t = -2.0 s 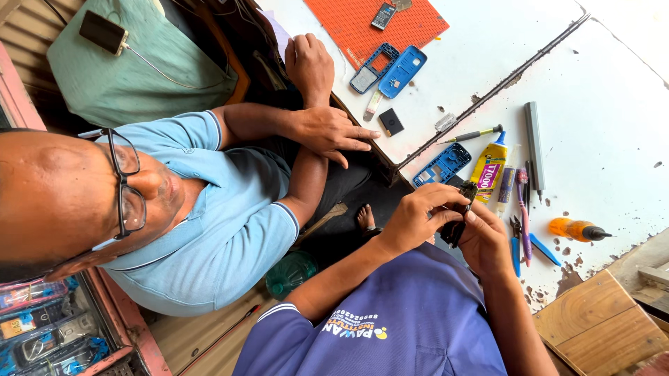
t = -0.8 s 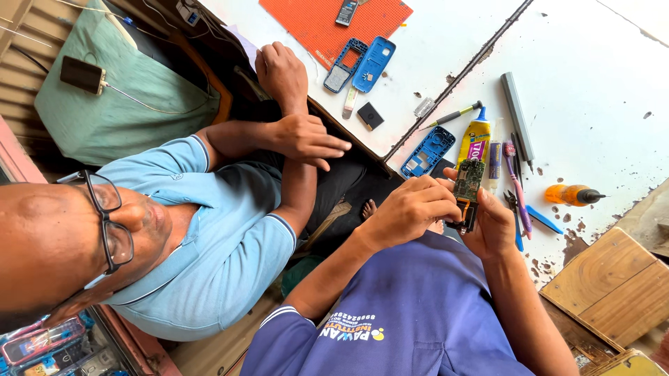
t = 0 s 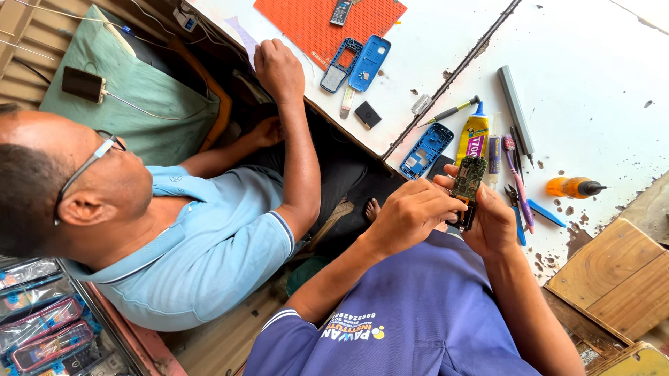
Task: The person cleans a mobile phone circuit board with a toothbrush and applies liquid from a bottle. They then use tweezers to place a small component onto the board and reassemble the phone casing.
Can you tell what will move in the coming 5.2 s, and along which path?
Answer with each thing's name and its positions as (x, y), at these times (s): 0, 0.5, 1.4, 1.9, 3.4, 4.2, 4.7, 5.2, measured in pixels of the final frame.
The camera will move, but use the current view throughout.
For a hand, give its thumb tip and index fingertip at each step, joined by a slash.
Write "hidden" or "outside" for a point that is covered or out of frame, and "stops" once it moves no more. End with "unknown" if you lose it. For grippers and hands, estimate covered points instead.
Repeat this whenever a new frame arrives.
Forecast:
green phone circuit board with black speaker housing: (466, 192) (475, 193) (489, 200) (472, 213) (473, 207) stops
left hand: (452, 214)/(461, 206) (437, 200)/(424, 189) (469, 233)/(476, 216) (452, 237)/(449, 226) (452, 241)/(452, 228) (448, 237)/(453, 230) (455, 239)/(457, 227) (452, 240)/(460, 230)
right hand: (484, 190)/(452, 168) (493, 192)/(461, 167) (507, 201)/(482, 170) (492, 212)/(460, 192) (491, 209)/(460, 185) stops

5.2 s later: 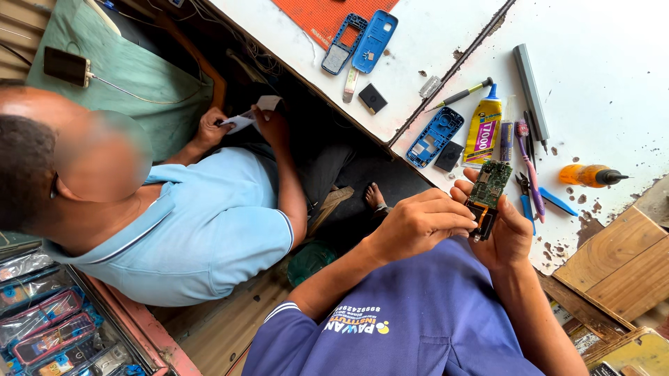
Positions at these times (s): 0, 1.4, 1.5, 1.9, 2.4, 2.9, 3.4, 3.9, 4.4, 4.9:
green phone circuit board with black speaker housing: (486, 197) (496, 210) (499, 212) (470, 205) (441, 199) (451, 202) (452, 204) (447, 218) (454, 221) (457, 211)
left hand: (464, 234)/(474, 224) (461, 224)/(460, 213) (464, 224)/(463, 210) (451, 218)/(444, 179) (428, 207)/(426, 164) (443, 209)/(434, 173) (445, 212)/(441, 173) (441, 203)/(442, 185) (448, 209)/(450, 196) (453, 211)/(454, 196)
right hand: (506, 198)/(471, 173) (506, 225)/(488, 181) (505, 227)/(494, 182) (471, 225)/(483, 186) (458, 220)/(464, 195) (456, 201)/(466, 191) (460, 201)/(468, 193) (453, 217)/(458, 197) (456, 215)/(458, 200) (458, 215)/(463, 203)

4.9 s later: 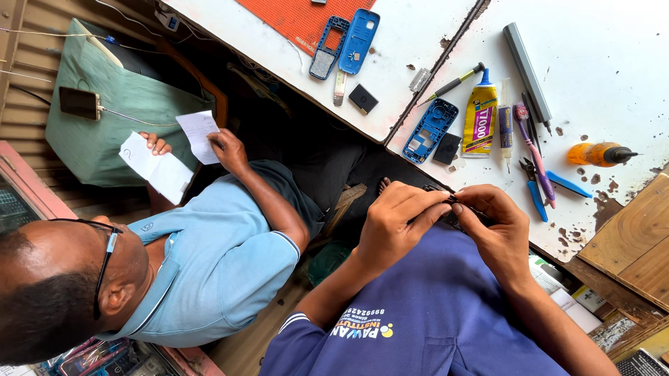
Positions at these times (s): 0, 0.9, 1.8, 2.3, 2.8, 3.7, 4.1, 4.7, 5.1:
green phone circuit board with black speaker housing: (453, 207) (454, 204) (451, 205) (455, 213) (453, 216) (445, 257) (441, 258) (454, 256) (455, 265)
left hand: (445, 209)/(443, 194) (443, 205)/(442, 190) (442, 206)/(439, 196) (445, 221)/(441, 209) (450, 228)/(445, 213) (432, 253)/(423, 234) (428, 248)/(421, 232) (436, 262)/(434, 243) (443, 274)/(447, 265)
right hand: (457, 210)/(461, 197) (459, 209)/(462, 197) (466, 212)/(465, 197) (468, 226)/(468, 213) (466, 227)/(467, 215) (485, 287)/(467, 247) (484, 291)/(465, 253) (498, 264)/(485, 240) (485, 268)/(481, 237)

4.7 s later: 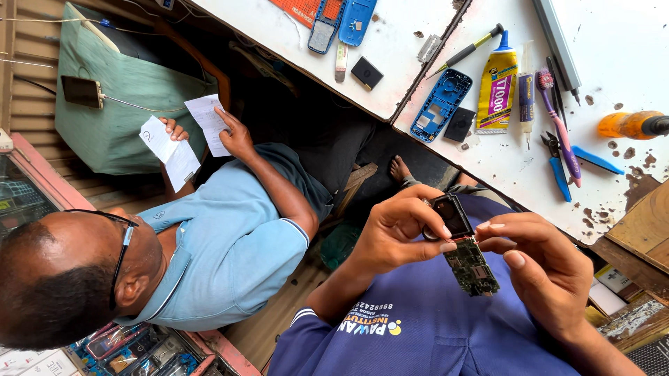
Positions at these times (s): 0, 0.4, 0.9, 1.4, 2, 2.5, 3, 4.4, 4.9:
green phone circuit board with black speaker housing: (463, 245) (464, 255) (462, 248) (440, 229) (415, 230) (411, 218) (409, 214) (416, 236) (418, 238)
black tweezers: (555, 87) (555, 87) (555, 87) (555, 87) (534, 81) (490, 191) (466, 275) (447, 266) (485, 243)
left hand: (443, 252)/(441, 232) (451, 265)/(455, 256) (456, 265)/(459, 257) (438, 236)/(440, 219) (413, 234)/(409, 214) (407, 225)/(399, 210) (404, 220)/(396, 202) (408, 233)/(415, 210) (412, 234)/(420, 216)
right hand: (512, 254)/(499, 228) (498, 257)/(494, 224) (490, 255)/(507, 233) (489, 209)/(487, 195) (554, 99)/(559, 91) (507, 201)/(498, 187) (489, 283)/(467, 260) (445, 252)/(460, 242) (460, 229)/(488, 218)

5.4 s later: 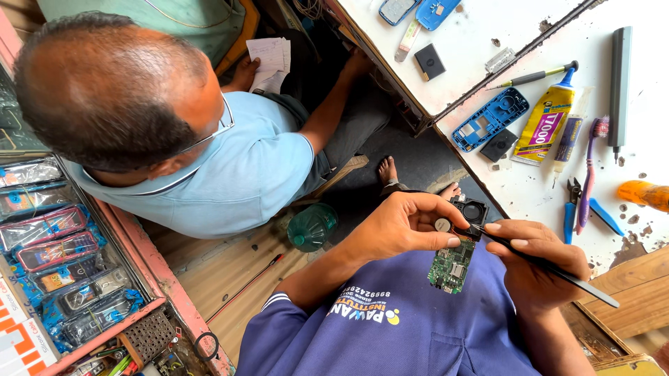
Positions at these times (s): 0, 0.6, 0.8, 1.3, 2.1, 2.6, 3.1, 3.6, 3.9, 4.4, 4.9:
green phone circuit board with black speaker housing: (458, 245) (462, 246) (462, 247) (461, 253) (462, 255) (456, 235) (441, 221) (455, 212) (458, 214) (452, 221) (453, 221)
black tweezers: (544, 265) (557, 288) (549, 285) (558, 282) (563, 280) (562, 226) (534, 170) (547, 170) stops
left hand: (452, 242)/(465, 223) (457, 249)/(470, 226) (457, 249)/(471, 227) (457, 252)/(472, 229) (457, 256)/(474, 232) (450, 236)/(462, 214) (438, 221)/(441, 162) (457, 211)/(447, 177) (456, 214)/(450, 195) (460, 204)/(469, 186) (458, 205)/(465, 190)
right hand: (490, 242)/(528, 239) (504, 270)/(539, 262) (496, 268)/(533, 259) (501, 262)/(535, 255) (505, 259)/(540, 253) (528, 216)/(558, 212) (514, 191)/(547, 168) (461, 221)/(475, 179) (463, 222)/(477, 182) (465, 222)/(469, 188) (469, 220)/(470, 189)

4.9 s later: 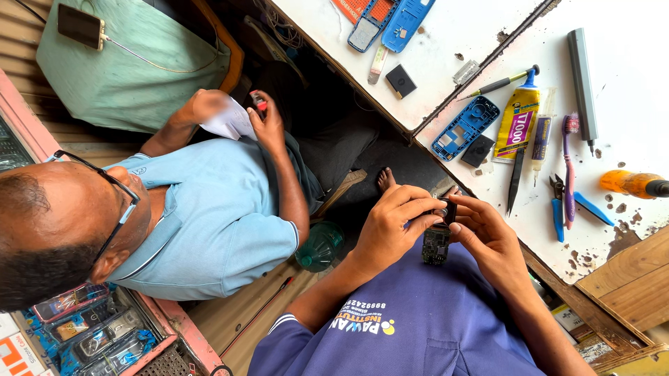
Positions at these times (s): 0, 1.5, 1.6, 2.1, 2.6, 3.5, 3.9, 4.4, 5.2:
green phone circuit board with black speaker housing: (438, 232) (443, 231) (443, 231) (435, 229) (437, 217) stops
left hand: (439, 217)/(442, 203) (438, 231)/(443, 193) (438, 230)/(442, 193) (440, 228)/(439, 191) (447, 226)/(443, 191) (446, 228)/(446, 188) (447, 229)/(448, 190) (449, 231)/(450, 191) (445, 224)/(454, 197)
right hand: (454, 229)/(453, 198) (470, 220)/(469, 211) (469, 220)/(469, 209) (459, 222)/(460, 210) (460, 217)/(459, 207) (458, 216)/(461, 203) (458, 215)/(457, 203) (457, 215)/(458, 205) (463, 222)/(461, 206)

